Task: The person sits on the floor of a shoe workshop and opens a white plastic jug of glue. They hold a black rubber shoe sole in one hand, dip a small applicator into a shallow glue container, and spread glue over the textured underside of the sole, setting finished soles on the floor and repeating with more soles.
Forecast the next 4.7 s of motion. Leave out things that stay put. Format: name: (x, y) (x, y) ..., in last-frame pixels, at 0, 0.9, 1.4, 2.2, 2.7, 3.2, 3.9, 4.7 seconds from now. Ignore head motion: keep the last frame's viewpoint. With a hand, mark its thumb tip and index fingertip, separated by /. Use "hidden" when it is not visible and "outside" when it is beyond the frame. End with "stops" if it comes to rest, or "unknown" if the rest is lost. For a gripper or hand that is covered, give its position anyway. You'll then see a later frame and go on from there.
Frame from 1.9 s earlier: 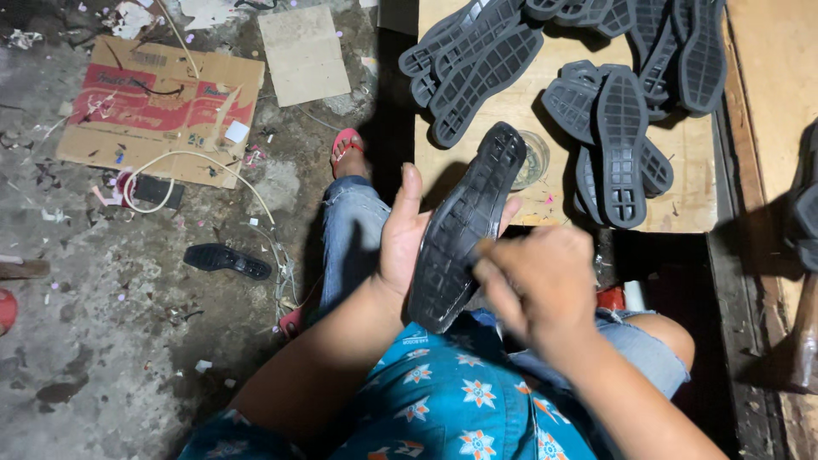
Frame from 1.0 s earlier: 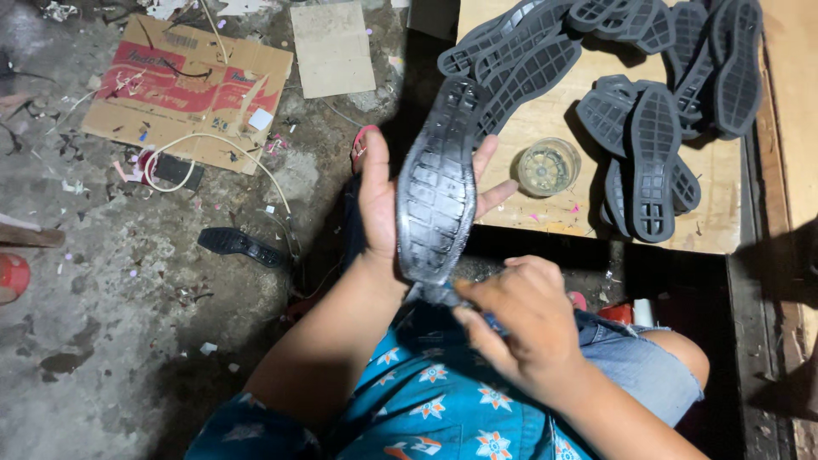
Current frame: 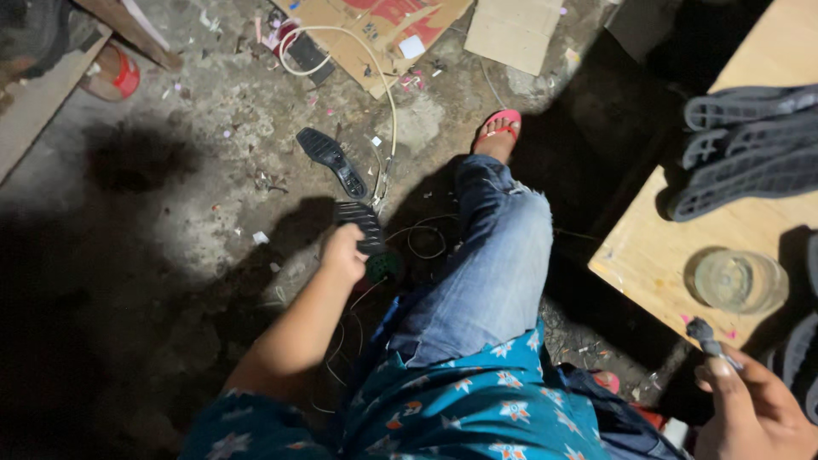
black rubber shoe sole: (360, 230) (304, 169) (315, 180) stops
black rubber shoe sole: outside outside outside outside outside (565, 387) (525, 330) (506, 341)
small glue applicator: (707, 340) (695, 327) (628, 349) hidden hidden (696, 432) (771, 321) (745, 293)
left hand: (363, 222)/(359, 207) (317, 173)/(318, 180) (370, 197)/(372, 198) outside outside (798, 390)/(797, 402) (625, 311)/(683, 391) (587, 333)/(644, 340)
right hand: (718, 370)/(719, 364) (692, 325)/(691, 326) (642, 371)/(636, 357) (682, 441)/(684, 417) (699, 446)/(694, 430) (703, 449)/(699, 431) (770, 340)/(785, 332) (741, 302)/(760, 301)

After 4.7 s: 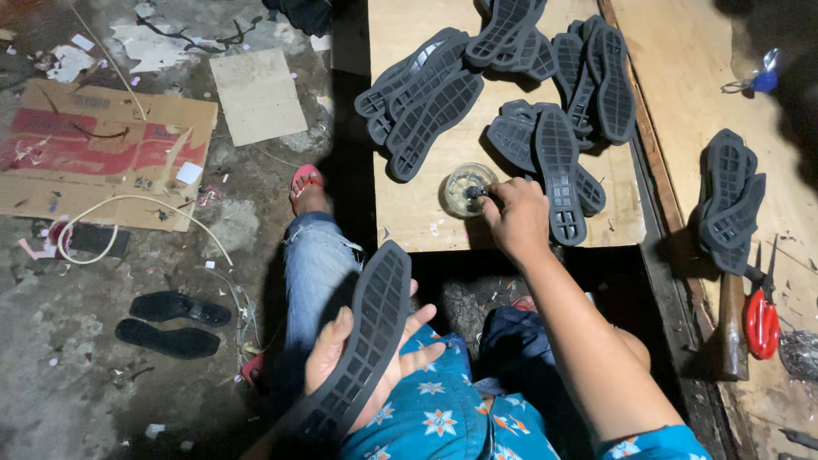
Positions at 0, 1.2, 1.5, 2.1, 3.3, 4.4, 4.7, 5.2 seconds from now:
black rubber shoe sole: (358, 351) (402, 342) (403, 343) (402, 348) (385, 330) (407, 304) (405, 286) (414, 259)
small glue applicator: (478, 194) (492, 267) (491, 271) (439, 303) (471, 196) (472, 256) (443, 320) (441, 337)
left hand: (341, 313)/(398, 283) (382, 341)/(426, 254) (384, 340)/(436, 262) (391, 340)/(442, 271) (377, 333)/(367, 264) (382, 349)/(401, 240) (382, 327)/(397, 216) (400, 278)/(402, 181)
right hand: (481, 201)/(490, 193) (501, 292)/(507, 270) (500, 293)/(508, 273) (455, 321)/(462, 297) (475, 204)/(480, 193) (488, 269)/(489, 252) (461, 338)/(460, 315) (455, 354)/(455, 325)

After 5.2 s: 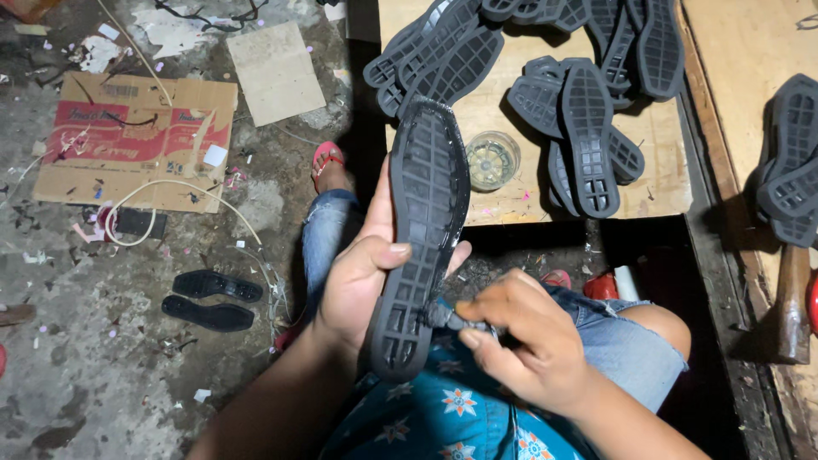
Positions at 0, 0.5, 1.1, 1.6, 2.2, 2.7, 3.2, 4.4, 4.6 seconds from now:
black rubber shoe sole: (419, 238) (443, 204) (453, 193) (473, 217) (482, 230) (481, 254) (464, 294) (442, 316) (441, 315)
small glue applicator: (451, 318) (467, 300) (451, 326) (448, 318) (477, 258) (486, 265) (464, 300) (505, 240) (553, 210)
left hand: (402, 258)/(408, 153) (425, 210)/(429, 113) (445, 196)/(443, 100) (467, 213)/(470, 133) (414, 186)/(485, 151) (396, 202)/(495, 175) (383, 233)/(495, 226) (367, 293)/(466, 259) (358, 285)/(459, 252)
right hand: (466, 336)/(466, 305) (483, 319)/(485, 294) (472, 340)/(471, 313) (469, 345)/(467, 319) (489, 283)/(498, 260) (495, 294)/(500, 262) (489, 312)/(493, 284) (529, 258)/(541, 238) (567, 234)/(570, 214)

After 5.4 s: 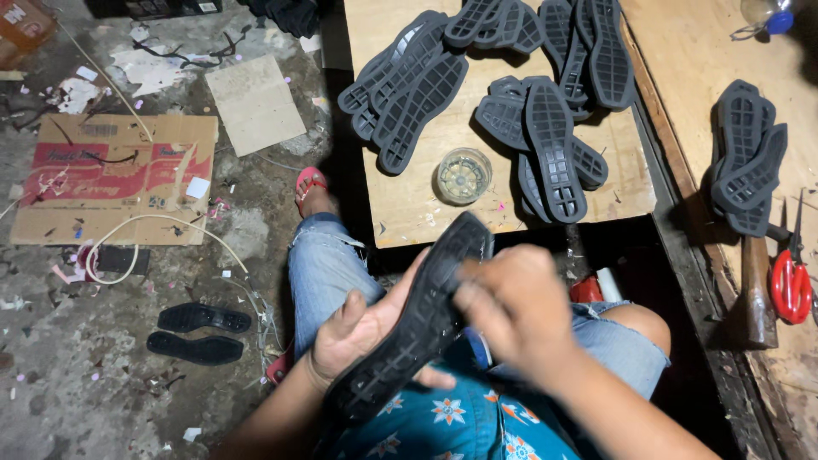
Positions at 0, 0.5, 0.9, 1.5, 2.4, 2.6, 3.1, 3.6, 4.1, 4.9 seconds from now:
black rubber shoe sole: (415, 319) (418, 240) (421, 228) (402, 216) (403, 279) (398, 296) (402, 314) (339, 294) (264, 375) (183, 380)
small glue applicator: (456, 277) (425, 310) (427, 286) (385, 329) (480, 236) (484, 238) (443, 263) (484, 234) (503, 231) (498, 223)
left hand: (347, 288)/(436, 254) (347, 206)/(409, 171) (341, 194)/(406, 159) (327, 181)/(376, 150) (318, 259)/(409, 211) (310, 279)/(414, 227) (331, 300)/(423, 253) (273, 290)/(312, 245) (239, 369)/(238, 353) (164, 380)/(158, 378)
right hand: (460, 291)/(462, 270) (428, 331)/(431, 313) (429, 323)/(431, 302) (411, 348)/(405, 324) (495, 249)/(500, 229) (497, 254)/(499, 234) (450, 289)/(458, 260) (500, 249)/(502, 241) (523, 245)/(521, 241) (505, 225)/(503, 225)

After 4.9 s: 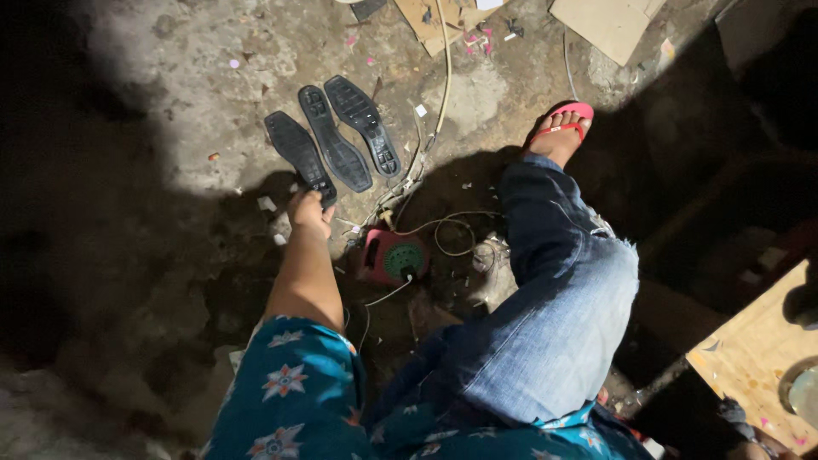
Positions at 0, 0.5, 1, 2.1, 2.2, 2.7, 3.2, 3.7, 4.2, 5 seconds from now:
black rubber shoe sole: outside outside outside outside outside (601, 440) outside outside outside outside
small glue applicator: (735, 417) (683, 438) outside outside outside outside outside outside outside outside
left hand: (320, 174)/(312, 161) (419, 214)/(418, 208) outside outside outside (669, 409)/(683, 407) outside outside outside outside
right hand: (744, 431)/(735, 421) outside/(681, 452) outside outside outside outside outside outside outside outside

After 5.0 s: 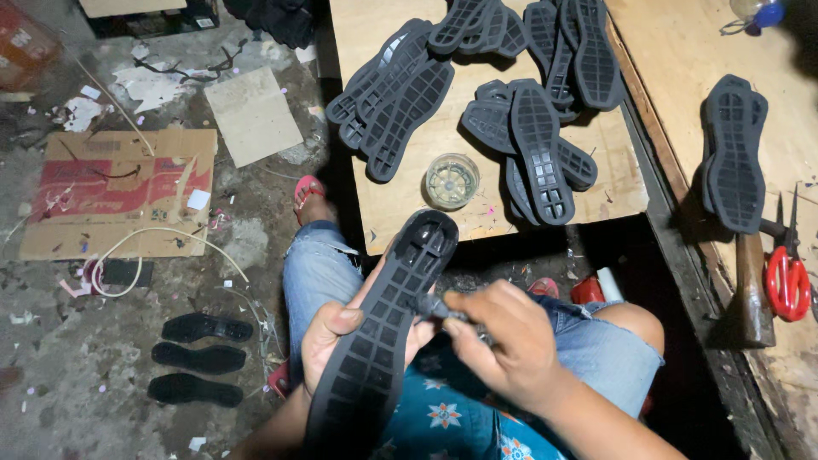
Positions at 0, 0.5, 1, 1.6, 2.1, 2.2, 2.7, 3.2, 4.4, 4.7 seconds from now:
black rubber shoe sole: (381, 330) (385, 329) (387, 316) (418, 222) (448, 207) (427, 202) (343, 277) (339, 274) (386, 248) (395, 233)
small glue applicator: (437, 308) (465, 259) (436, 313) (492, 232) (504, 244) (505, 231) (466, 182) (462, 182) (409, 330) (399, 336)
left hand: (352, 314)/(412, 251) (346, 316)/(412, 248) (346, 307)/(417, 243) (426, 249)/(430, 172) (438, 242)/(456, 180) (435, 228)/(431, 161) (302, 261)/(364, 212) (295, 265)/(353, 227) (335, 247)/(400, 195) (345, 234)/(406, 179)
right hand: (449, 322)/(454, 296) (478, 279)/(478, 255) (453, 329)/(449, 302) (508, 244)/(496, 234) (516, 262)/(512, 246) (517, 249)/(514, 233) (471, 194)/(476, 179) (468, 195)/(473, 180) (431, 334)/(428, 309) (431, 336)/(426, 311)

